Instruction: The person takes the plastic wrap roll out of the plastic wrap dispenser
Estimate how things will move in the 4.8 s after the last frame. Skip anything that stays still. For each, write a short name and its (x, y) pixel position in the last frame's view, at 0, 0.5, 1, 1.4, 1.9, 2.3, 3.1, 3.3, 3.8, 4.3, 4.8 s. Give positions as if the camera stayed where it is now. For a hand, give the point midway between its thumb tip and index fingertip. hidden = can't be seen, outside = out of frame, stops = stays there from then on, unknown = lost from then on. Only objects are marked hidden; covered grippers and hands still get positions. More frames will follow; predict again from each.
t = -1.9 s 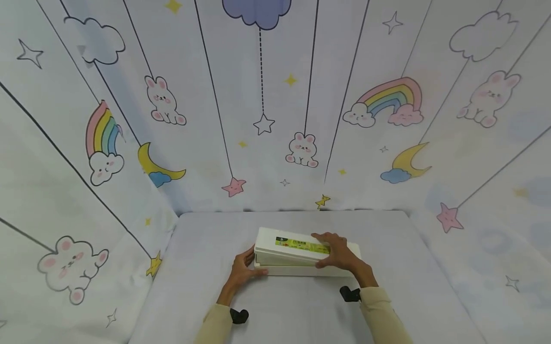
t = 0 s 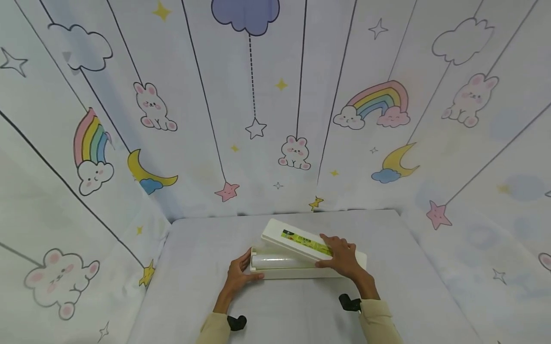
white dispenser lid with green label: (313, 247) (317, 244) (320, 243) (324, 241) (328, 240) (331, 239) (339, 240) (342, 240) (346, 242) (351, 242) (355, 243)
right hand: (321, 250) (325, 248) (328, 247) (331, 246) (335, 245) (337, 245) (344, 246) (346, 246) (352, 247) (355, 249) (360, 250)

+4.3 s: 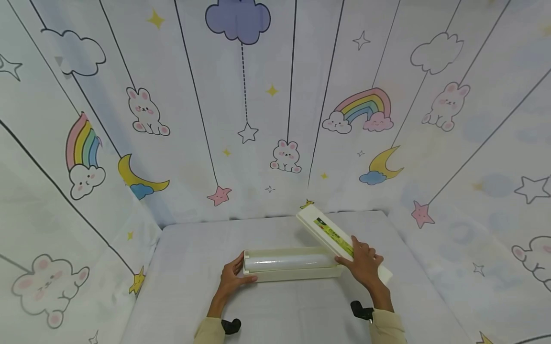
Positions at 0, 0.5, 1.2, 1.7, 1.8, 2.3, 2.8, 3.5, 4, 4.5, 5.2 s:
white dispenser lid with green label: (341, 242) (345, 243) (349, 245) (355, 247) (355, 247) (358, 249) (362, 251) (367, 254) (370, 258) (371, 262) (373, 265)
right hand: (346, 248) (350, 249) (354, 252) (359, 253) (359, 253) (363, 256) (367, 257) (372, 260) (376, 265) (378, 268) (378, 272)

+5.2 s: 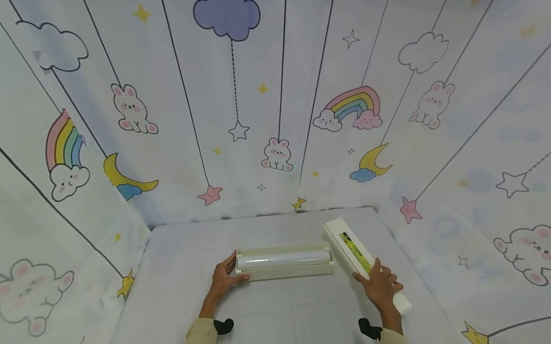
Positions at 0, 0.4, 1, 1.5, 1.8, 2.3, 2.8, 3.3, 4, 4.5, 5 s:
white dispenser lid with green label: (363, 261) (364, 265) (363, 269) (365, 271) (366, 272) (366, 275) (365, 276) (364, 277) (363, 277) (358, 270) (358, 270)
right hand: (369, 268) (369, 271) (368, 276) (369, 278) (370, 278) (370, 282) (368, 283) (367, 285) (367, 282) (361, 256) (339, 238)

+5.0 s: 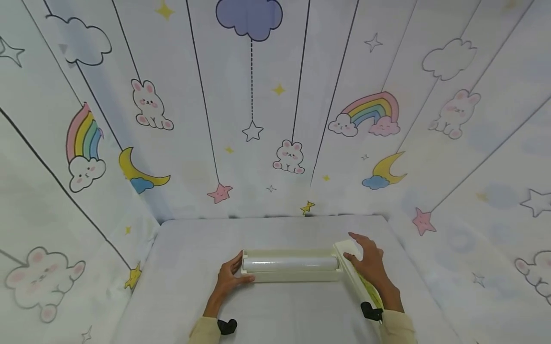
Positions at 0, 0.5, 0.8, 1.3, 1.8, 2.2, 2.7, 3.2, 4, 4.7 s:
plastic wrap roll: (290, 264) (290, 264) (290, 263) (290, 263) (291, 263) (293, 261) (293, 255) (292, 251) (293, 244) (294, 239)
right hand: (349, 245) (326, 258) (322, 263) (319, 264) (320, 262) (323, 261) (322, 257) (322, 254) (322, 247) (323, 241)

